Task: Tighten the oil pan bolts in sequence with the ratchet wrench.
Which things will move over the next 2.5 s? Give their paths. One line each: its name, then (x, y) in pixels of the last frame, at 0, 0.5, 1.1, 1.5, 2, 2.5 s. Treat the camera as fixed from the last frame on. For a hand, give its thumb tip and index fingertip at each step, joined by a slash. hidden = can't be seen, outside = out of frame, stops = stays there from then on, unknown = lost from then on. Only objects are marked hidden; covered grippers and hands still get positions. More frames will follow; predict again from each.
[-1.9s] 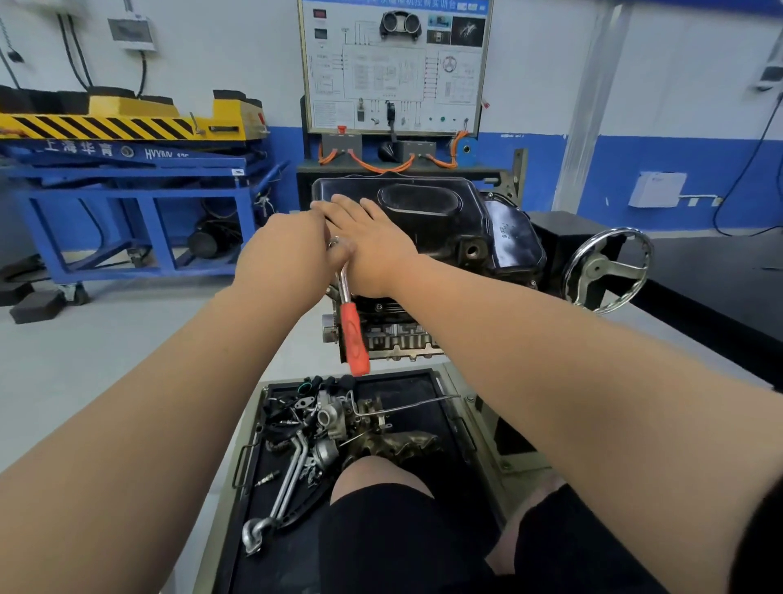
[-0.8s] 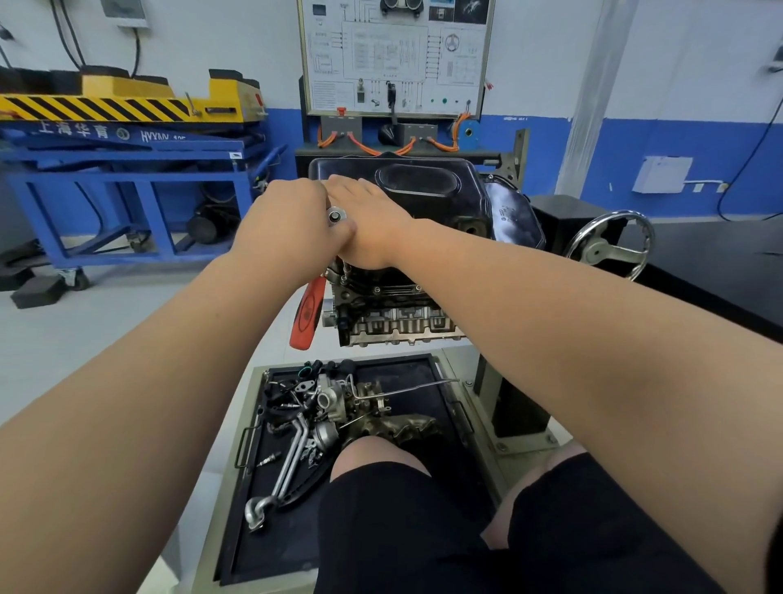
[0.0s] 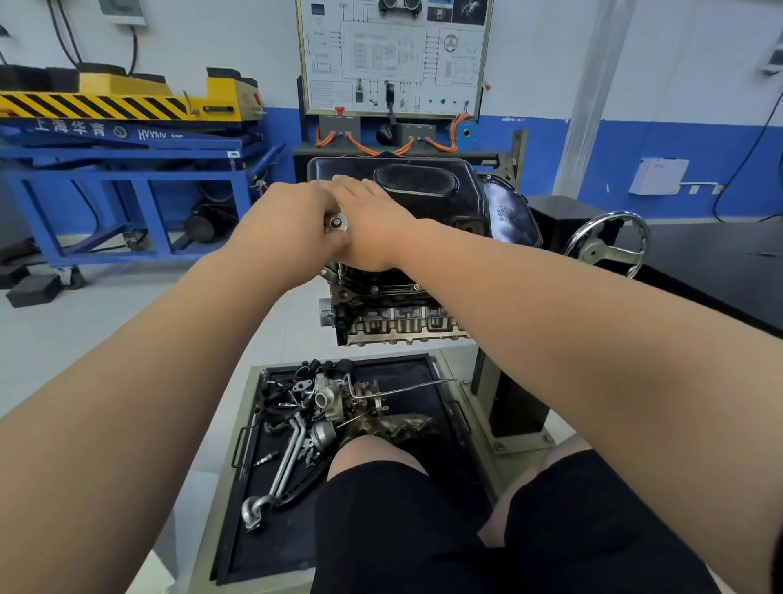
red-handled ratchet wrench: (336, 228) (316, 272) (358, 289) (351, 274) (339, 284) (376, 274)
left hand: (345, 223)/(335, 214) (349, 214)/(332, 211) (341, 211)/(341, 235) (328, 232)/(334, 244) (332, 233)/(343, 218) (334, 246)/(340, 195)
right hand: (322, 244)/(313, 184) (358, 217)/(348, 213) (340, 240)/(362, 230) (329, 222)/(361, 218) (323, 225)/(357, 220) (329, 229)/(354, 224)

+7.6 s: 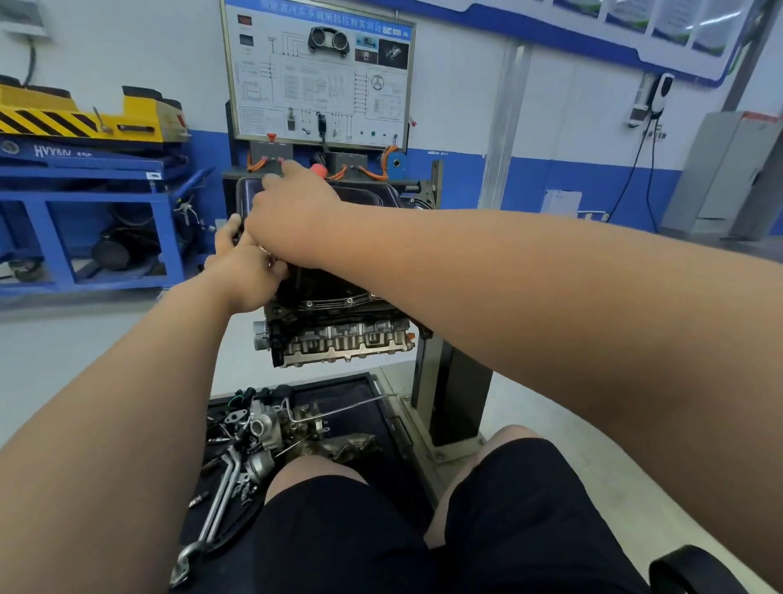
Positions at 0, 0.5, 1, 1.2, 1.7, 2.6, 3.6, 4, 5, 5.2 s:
red-handled ratchet wrench: hidden hidden (317, 215) (274, 203) (298, 206) (321, 221) (317, 224) (291, 312) (313, 290) (308, 243)

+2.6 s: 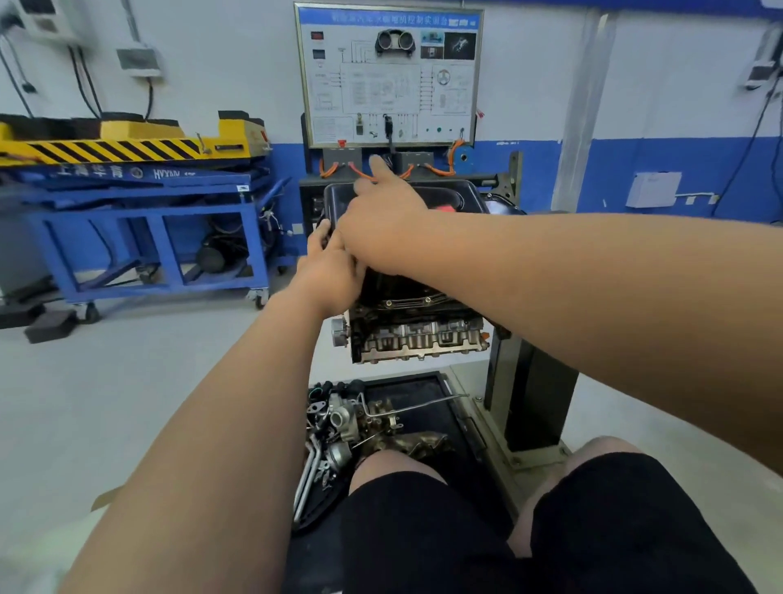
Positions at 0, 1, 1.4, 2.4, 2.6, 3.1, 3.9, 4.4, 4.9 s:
red-handled ratchet wrench: (404, 223) (400, 225) (375, 312) (396, 291) (391, 245) (396, 285) (393, 302) (385, 308) (397, 296)
left hand: (357, 257)/(358, 233) (358, 263)/(355, 253) (353, 276)/(356, 251) (349, 274)/(355, 233) (360, 261)/(359, 246) (353, 265)/(362, 246) (358, 273)/(371, 255) (351, 277)/(360, 239) (352, 269)/(361, 237)
right hand: (366, 242)/(373, 241) (357, 240)/(361, 240) (347, 265)/(375, 261) (348, 257)/(357, 252) (359, 245)/(356, 239) (355, 245)/(358, 242) (352, 258)/(373, 261) (351, 252)/(357, 248) (350, 255)/(359, 252)

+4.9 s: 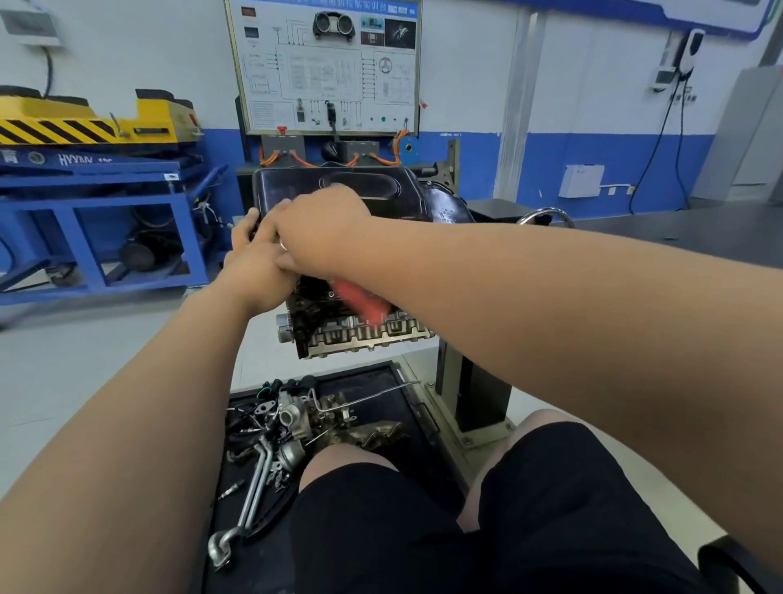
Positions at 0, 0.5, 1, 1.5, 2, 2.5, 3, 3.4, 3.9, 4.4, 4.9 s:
red-handled ratchet wrench: (336, 285) (337, 229) (297, 192) (316, 199) (321, 200) (338, 219) (342, 228) (323, 214) (614, 199) outside outside
chrome extension bar: hidden hidden hidden hidden hidden hidden hidden (281, 238) (509, 191) outside outside
left hand: (288, 259)/(296, 225) (290, 263)/(287, 231) (288, 261)/(296, 232) (291, 254)/(297, 249) (298, 253)/(292, 251) (295, 253)/(295, 237) (294, 254)/(296, 243) (287, 239)/(290, 227) (474, 219)/(453, 239) (734, 260)/(724, 274) outside
right hand: (281, 243)/(292, 240) (286, 237)/(278, 230) (286, 238)/(272, 229) (288, 221)/(271, 213) (294, 224)/(296, 224) (282, 236)/(289, 229) (282, 239)/(284, 220) (273, 231)/(291, 223) (542, 152)/(538, 161) outside outside

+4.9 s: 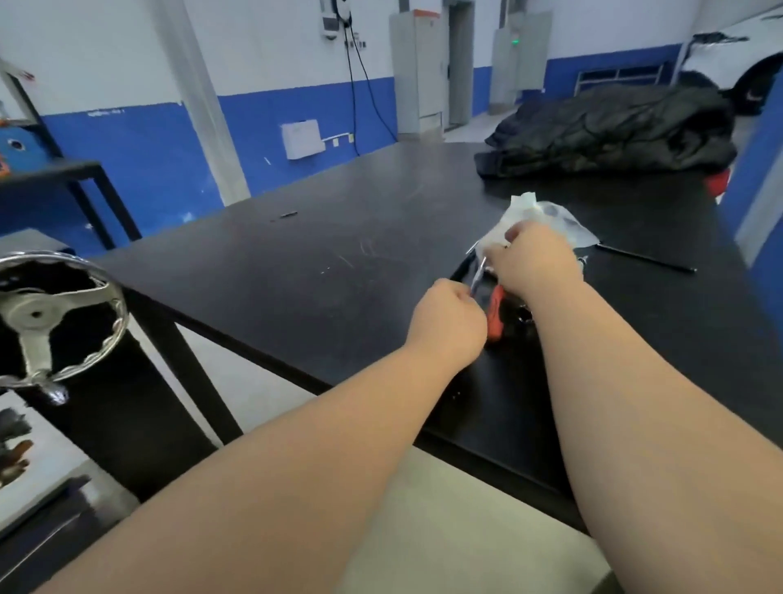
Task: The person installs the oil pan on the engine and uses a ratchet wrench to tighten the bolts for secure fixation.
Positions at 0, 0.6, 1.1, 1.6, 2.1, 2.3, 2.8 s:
red-handled ratchet wrench: (498, 294) (480, 306) (480, 306) (480, 306) (480, 306) (480, 306) (456, 308)
chrome extension bar: (477, 277) (483, 270) (494, 304) (493, 310) (493, 310) (493, 310) (470, 312)
black L-shaped socket wrench: (462, 267) (462, 267) (462, 267) (462, 267) (462, 267) (455, 270) (412, 294)
left hand: (459, 300)/(473, 302) (458, 287)/(473, 288) (443, 300)/(430, 262) (440, 302)/(459, 270) (426, 291)/(427, 250) (433, 293)/(444, 267) (434, 325)/(443, 299)
right hand: (498, 243)/(502, 250) (516, 222)/(509, 234) (495, 244)/(509, 259) (494, 265)/(491, 261) (491, 255)/(491, 257) (513, 230)/(502, 245) (473, 257)/(458, 270)

